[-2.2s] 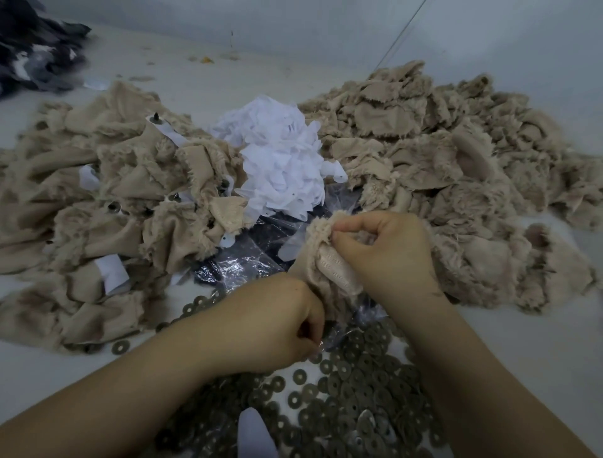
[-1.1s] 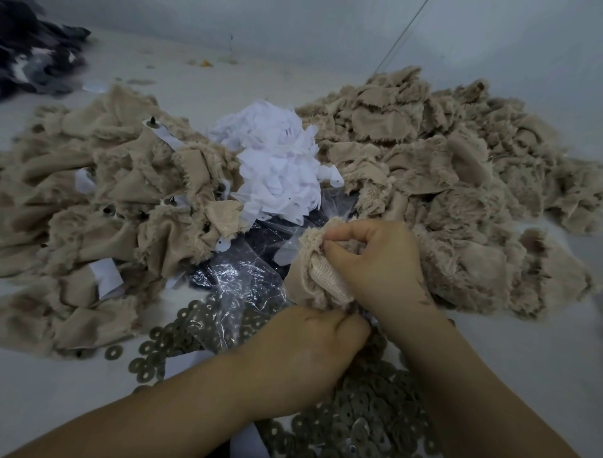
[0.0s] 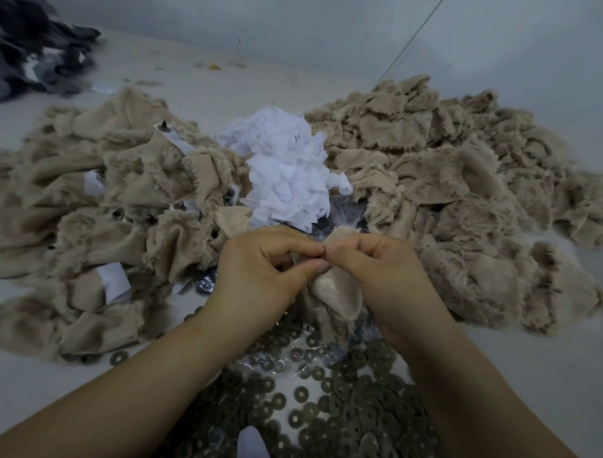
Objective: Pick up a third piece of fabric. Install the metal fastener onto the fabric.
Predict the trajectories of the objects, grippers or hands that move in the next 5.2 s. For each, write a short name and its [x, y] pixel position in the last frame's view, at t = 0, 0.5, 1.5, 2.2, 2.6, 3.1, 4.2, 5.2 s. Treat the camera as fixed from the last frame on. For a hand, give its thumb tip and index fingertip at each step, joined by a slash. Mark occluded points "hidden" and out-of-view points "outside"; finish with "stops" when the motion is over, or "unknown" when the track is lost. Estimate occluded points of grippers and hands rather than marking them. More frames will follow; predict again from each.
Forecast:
beige furry fabric piece: [334, 291] [338, 294] [333, 296] [330, 292] [329, 293] [324, 284] [317, 284] [309, 293]
round metal washer: hidden hidden hidden hidden hidden [298, 270] hidden [286, 278]
left hand: [324, 262]/[324, 246] [335, 271]/[330, 255] [324, 268]/[322, 261] [327, 262]/[326, 244] [325, 260]/[326, 241] [302, 270]/[317, 266] [298, 242]/[301, 262] [288, 234]/[288, 264]
right hand: [322, 250]/[319, 259] [325, 253]/[322, 263] [319, 252]/[308, 259] [326, 250]/[316, 259] [321, 248]/[312, 257] [325, 241]/[303, 257] [317, 239]/[291, 249] [310, 247]/[271, 258]

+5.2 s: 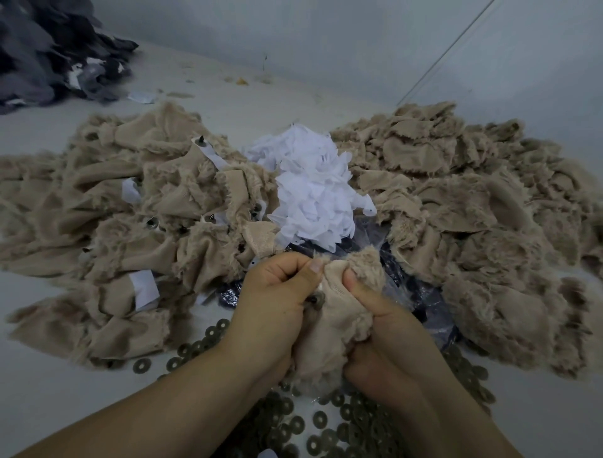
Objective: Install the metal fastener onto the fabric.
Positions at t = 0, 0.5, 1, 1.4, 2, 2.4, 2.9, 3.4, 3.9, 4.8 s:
beige furry fabric piece: [334, 316] [317, 321] [287, 289] [297, 297] [297, 304] [299, 307] [316, 304] [318, 308] [316, 315] [325, 312]
round metal washer: [312, 298] [300, 297] [270, 266] [285, 280] [290, 286] [291, 288] [304, 300] [305, 303] [306, 305] hidden
left hand: [317, 255]/[314, 284] [308, 264]/[305, 282] [282, 237]/[283, 255] [299, 248]/[293, 268] [306, 255]/[304, 272] [309, 257]/[304, 273] [319, 268]/[314, 282] [318, 270]/[310, 285] [319, 274]/[312, 287] [318, 274]/[316, 284]
right hand: [338, 270]/[297, 277] [340, 262]/[303, 269] [324, 301]/[320, 296] [307, 324]/[321, 328] unknown

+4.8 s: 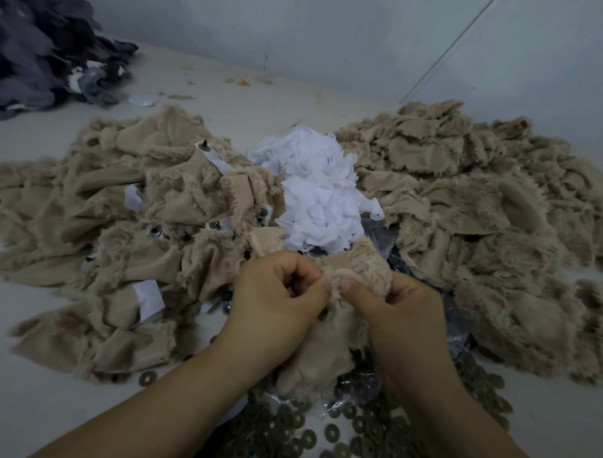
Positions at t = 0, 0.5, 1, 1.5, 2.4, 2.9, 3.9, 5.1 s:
left hand: [327, 281]/[326, 293] [320, 281]/[320, 291] [324, 285]/[326, 291] [327, 286]/[326, 288] [316, 289]/[312, 300] [326, 285]/[329, 288] [317, 284]/[320, 292] [321, 287]/[324, 294]
right hand: [340, 279]/[343, 283] [336, 284]/[340, 293] [337, 282]/[340, 287] [338, 281]/[348, 302] [333, 283]/[353, 307] [336, 280]/[344, 292] [330, 292]/[329, 276] [331, 293]/[328, 277]

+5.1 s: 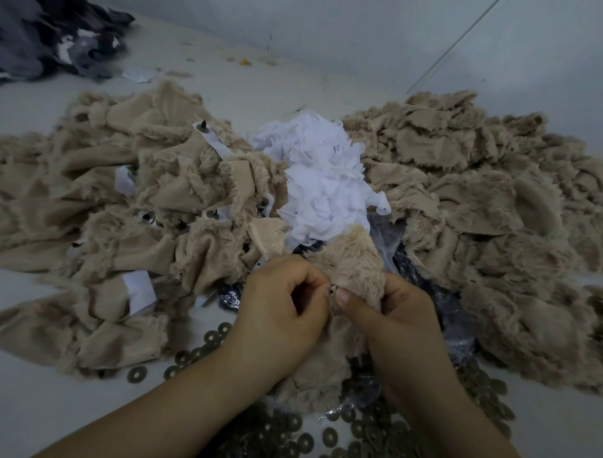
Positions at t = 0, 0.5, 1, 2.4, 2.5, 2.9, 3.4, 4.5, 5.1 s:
beige furry fabric piece: [339, 319] [337, 321] [334, 317] [343, 322] [345, 322] [339, 322] [335, 321] [327, 332] [325, 334]
left hand: [324, 285]/[328, 293] [317, 287]/[320, 295] [318, 280]/[321, 287] [326, 290]/[334, 289] [331, 292]/[337, 289] [335, 298]/[342, 293] [331, 294]/[338, 295] [329, 235]/[335, 240] [349, 254]/[348, 269]
right hand: [335, 291]/[333, 276] [333, 293]/[332, 283] [334, 295]/[326, 273] [342, 294]/[328, 277] [343, 293]/[330, 275] [343, 289]/[334, 280] [338, 287]/[379, 220] [340, 286]/[351, 238] [341, 284]/[346, 245]

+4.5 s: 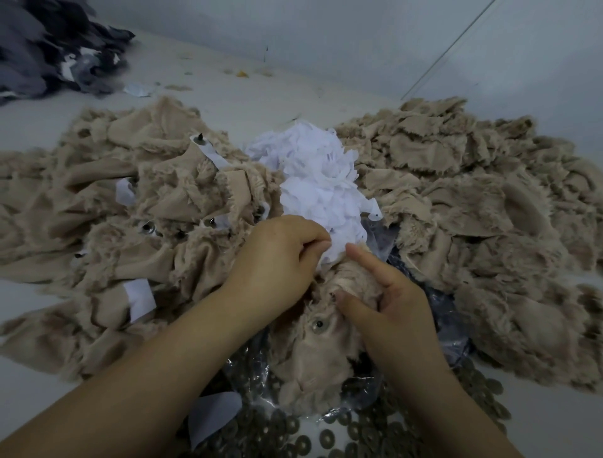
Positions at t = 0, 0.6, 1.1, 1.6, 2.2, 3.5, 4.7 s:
beige furry fabric piece: [322, 335] [320, 337] [320, 334] [320, 338] [320, 338] [327, 334] [341, 331]
round metal washer: [318, 325] [320, 323] [324, 321] [323, 325] [324, 323] [331, 320] hidden
white fabric strip: hidden [339, 267] [331, 277] [335, 283] [321, 284] [274, 350] [323, 358]
left hand: [322, 240]/[328, 245] [341, 258]/[342, 273] [296, 239]/[302, 246] [333, 271]/[333, 271] [319, 267]/[318, 274] [279, 320]/[280, 327] [342, 297]/[332, 329]
right hand: [335, 290]/[343, 243] [335, 288]/[339, 250] [340, 288]/[342, 287] [336, 287]/[341, 292] [338, 285]/[352, 259] [346, 292]/[345, 297] [338, 289]/[345, 285]

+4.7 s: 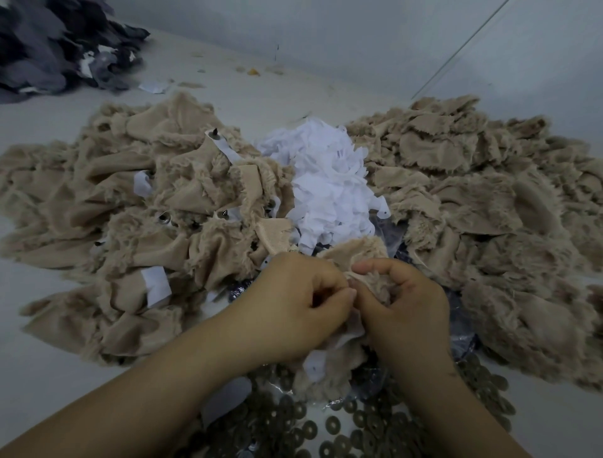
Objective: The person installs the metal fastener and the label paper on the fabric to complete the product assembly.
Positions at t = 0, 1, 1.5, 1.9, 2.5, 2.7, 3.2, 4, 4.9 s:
beige furry fabric piece: [349, 321] [341, 324] [337, 321] [339, 323] [333, 318] [334, 314] [339, 307] [337, 302] [344, 325]
small black fastener stud: hidden hidden hidden [334, 284] [343, 284] [343, 283] [348, 279] [351, 278] hidden
white fabric strip: [332, 346] [321, 324] [333, 331] [339, 331] [339, 323] [338, 323] [345, 322] [347, 314] [332, 340]
left hand: [351, 288]/[341, 318] [345, 280]/[336, 288] [339, 281]/[334, 287] [328, 280]/[331, 291] [296, 353]/[291, 348] [292, 394]/[291, 385] [308, 414]/[313, 396] outside/[346, 437] [331, 285]/[340, 278]
right hand: [346, 281]/[354, 277] [341, 278]/[349, 281] [343, 290]/[340, 274] [338, 284]/[343, 277] [346, 279]/[349, 278] [350, 276]/[355, 279] [356, 272]/[359, 271] [359, 271]/[362, 269] [343, 284]/[347, 283]

